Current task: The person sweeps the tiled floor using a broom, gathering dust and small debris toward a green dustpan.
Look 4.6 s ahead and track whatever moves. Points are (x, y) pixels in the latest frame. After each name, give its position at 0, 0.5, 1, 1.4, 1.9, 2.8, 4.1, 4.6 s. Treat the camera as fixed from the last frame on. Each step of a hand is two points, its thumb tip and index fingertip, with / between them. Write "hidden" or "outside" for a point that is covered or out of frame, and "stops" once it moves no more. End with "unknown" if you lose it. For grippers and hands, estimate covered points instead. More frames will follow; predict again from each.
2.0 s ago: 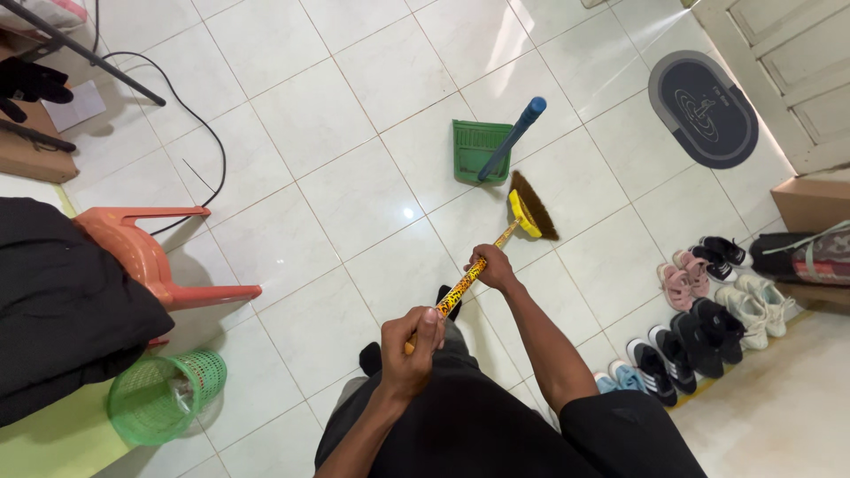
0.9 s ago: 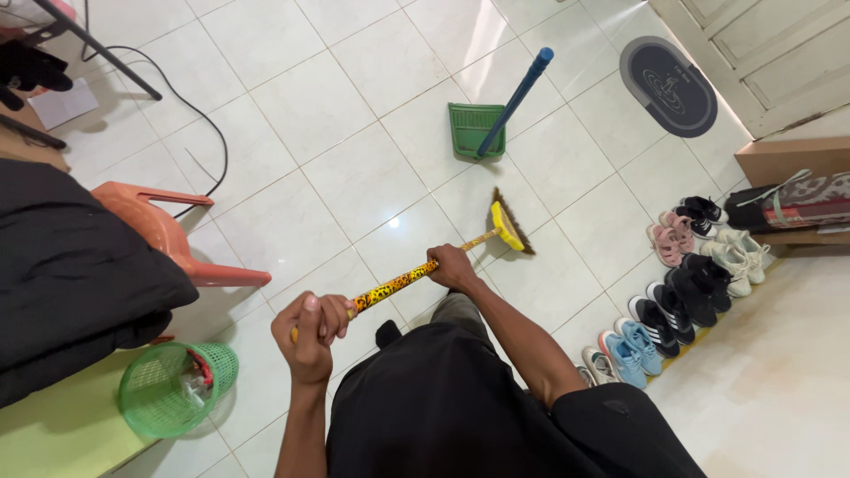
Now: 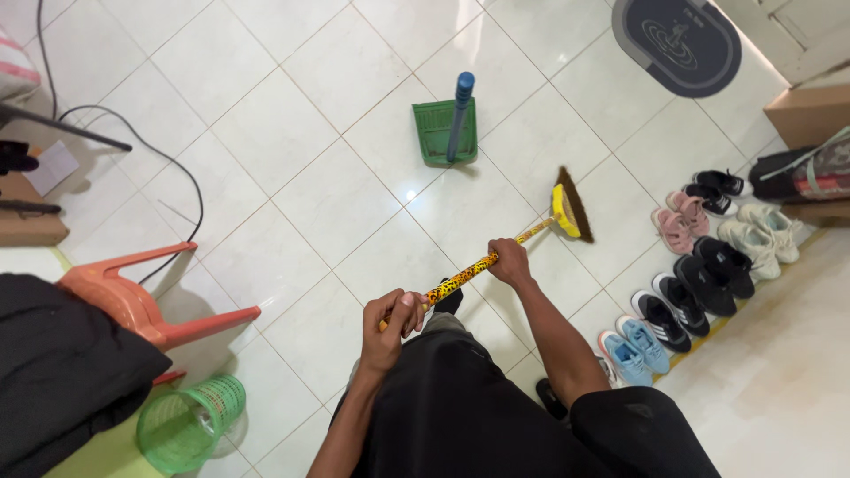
yellow broom with leopard-print handle: (485, 262) (463, 266) (380, 294) (371, 303) (459, 310) (557, 315) (388, 315) (432, 328)
left hand: (406, 291)/(406, 326) (376, 284)/(373, 322) (268, 323)/(267, 354) (271, 353)/(252, 375) (382, 360)/(345, 365) (550, 348)/(512, 355) (304, 345)/(268, 354) (330, 334)/(304, 346)
right hand: (488, 258)/(492, 254) (461, 259)/(470, 259) (404, 279)/(407, 279) (394, 287)/(403, 292) (452, 291)/(474, 306) (536, 299)/(548, 303) (400, 290)/(411, 293) (435, 302)/(446, 312)

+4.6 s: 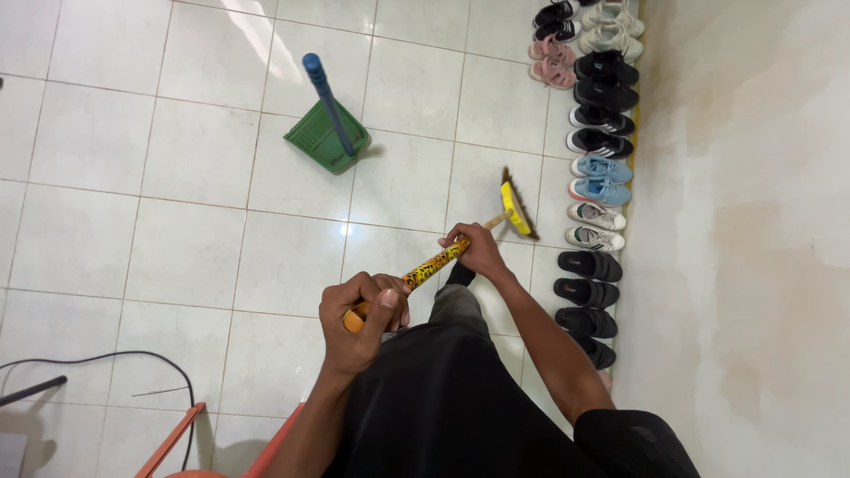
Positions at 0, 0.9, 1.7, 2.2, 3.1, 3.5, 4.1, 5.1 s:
yellow broom with leopard-print handle: (456, 248) (556, 199) (483, 256) (429, 298) (561, 292) (580, 299) (517, 314) (477, 351)
left hand: (391, 287)/(379, 318) (574, 190)/(551, 218) (474, 269)/(449, 298) (391, 335)/(361, 368) (568, 340)/(541, 355) (606, 348)/(577, 362) (517, 351)/(486, 374) (426, 404)/(392, 419)
right hand: (438, 244)/(452, 245) (516, 204)/(524, 212) (456, 243)/(464, 252) (409, 277)/(421, 286) (517, 274)/(530, 284) (529, 274)/(540, 287) (479, 286)/(490, 301) (447, 313)/(465, 332)

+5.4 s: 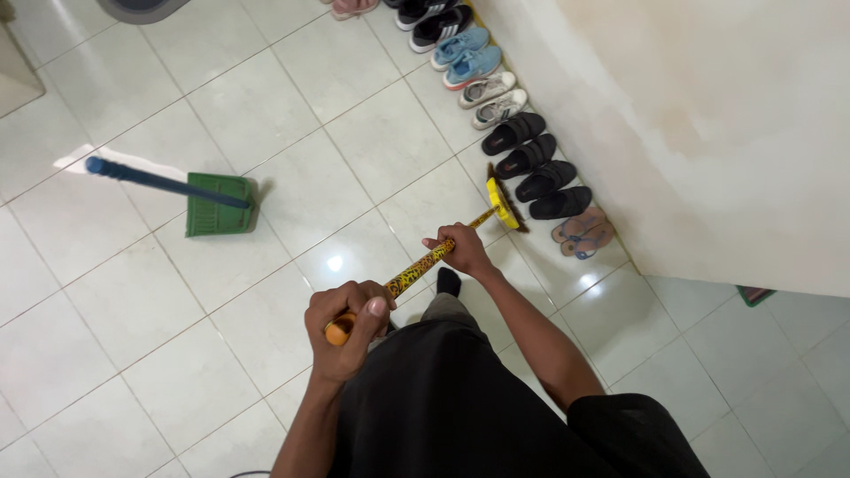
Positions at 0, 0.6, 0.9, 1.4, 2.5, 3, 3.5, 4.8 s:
yellow broom with leopard-print handle: (442, 248) (490, 237) (484, 246) (404, 296) (458, 311) (518, 305) (486, 322) (480, 370)
left hand: (378, 295)/(364, 329) (471, 264)/(452, 299) (460, 280)/(440, 315) (351, 341)/(325, 379) (375, 351)/(351, 385) (493, 321)/(472, 357) (452, 354)/(425, 389) (413, 443)/(384, 465)
right hand: (423, 243)/(450, 248) (455, 244)/(473, 249) (450, 246)/(470, 254) (386, 279)/(406, 289) (443, 296)/(462, 300) (484, 298)/(501, 305) (456, 307)/(477, 316) (452, 334)/(474, 348)

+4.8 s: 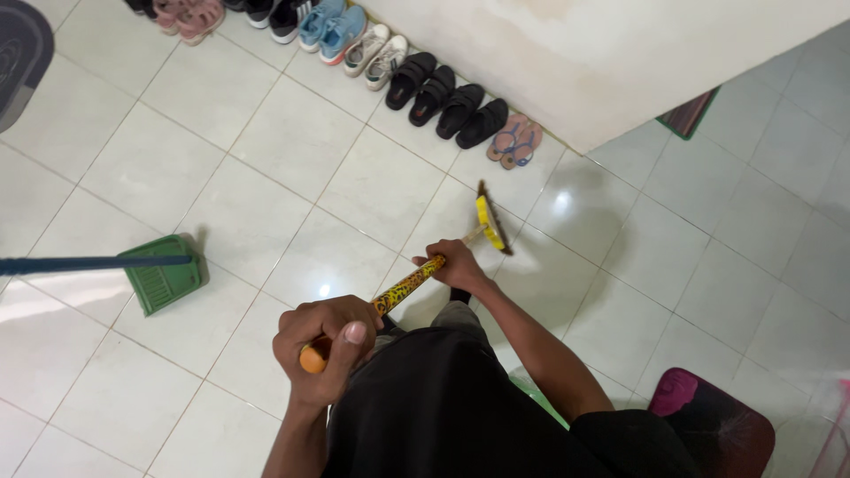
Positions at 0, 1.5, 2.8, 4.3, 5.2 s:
yellow broom with leopard-print handle: (433, 264) (531, 230) (421, 321) (518, 285) (448, 329)
left hand: (355, 317)/(341, 351) (519, 261)/(511, 291) (335, 438)/(321, 464) (520, 320)/(499, 359) (401, 406)/(375, 445)
right hand: (414, 261)/(440, 265) (500, 240)/(511, 243) (399, 311)/(429, 313) (481, 277)/(497, 285) (431, 304)/(450, 308)

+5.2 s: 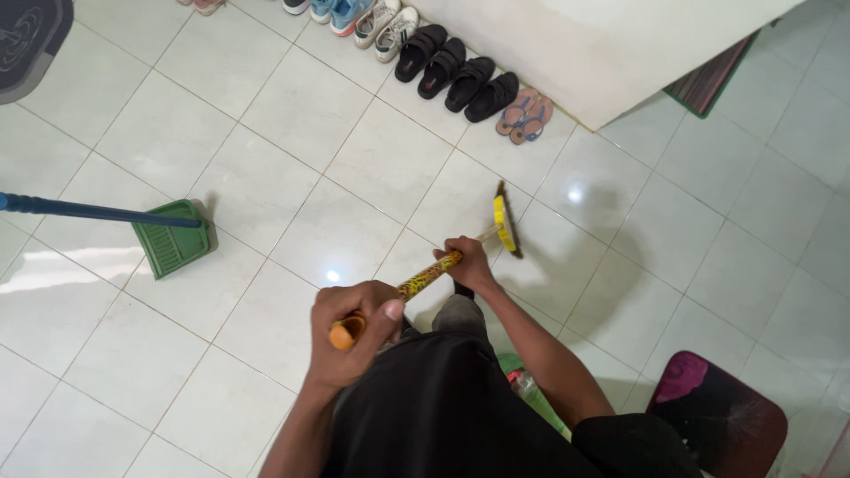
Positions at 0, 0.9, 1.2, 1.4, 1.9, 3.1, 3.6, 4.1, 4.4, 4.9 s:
yellow broom with leopard-print handle: (449, 260) (511, 209) (500, 226) (479, 249) (423, 312) (470, 202) (450, 264) (412, 335) (410, 326) (515, 234)
left hand: (397, 299)/(371, 335) (520, 252)/(507, 282) (510, 271)/(494, 305) (480, 303)/(463, 339) (408, 395)/(385, 435) (501, 254)/(496, 290) (465, 331)/(458, 373) (395, 433)/outside (366, 453)/outside (442, 240)/(435, 270)
right hand: (434, 253)/(453, 257) (487, 221)/(503, 217) (478, 237)/(494, 233) (460, 255)/(475, 249) (419, 302)/(439, 295) (454, 214)/(464, 206) (440, 269)/(455, 255) (412, 324)/(430, 308) (404, 312)/(428, 303) (482, 233)/(505, 244)

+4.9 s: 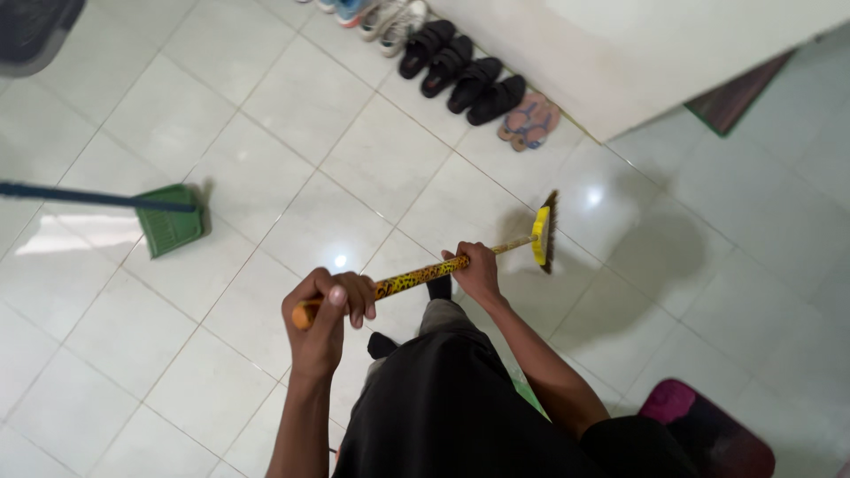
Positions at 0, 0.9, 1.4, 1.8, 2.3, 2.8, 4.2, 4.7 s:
yellow broom with leopard-print handle: (456, 264) (461, 237) (352, 237) (326, 237) (402, 229) (421, 224) (268, 276) (389, 258)
left hand: (340, 283)/(335, 310) (402, 217)/(382, 248) (249, 225)/(228, 257) (219, 237)/(188, 268) (263, 257)/(246, 288) (356, 294)/(330, 316) (65, 375)/(45, 390) (275, 244)/(251, 270)
right hand: (441, 251)/(463, 265) (449, 235)/(464, 249) (364, 231)/(381, 244) (339, 230)/(357, 241) (395, 240)/(411, 245) (413, 237)/(428, 234) (300, 260)/(319, 266) (392, 253)/(401, 258)

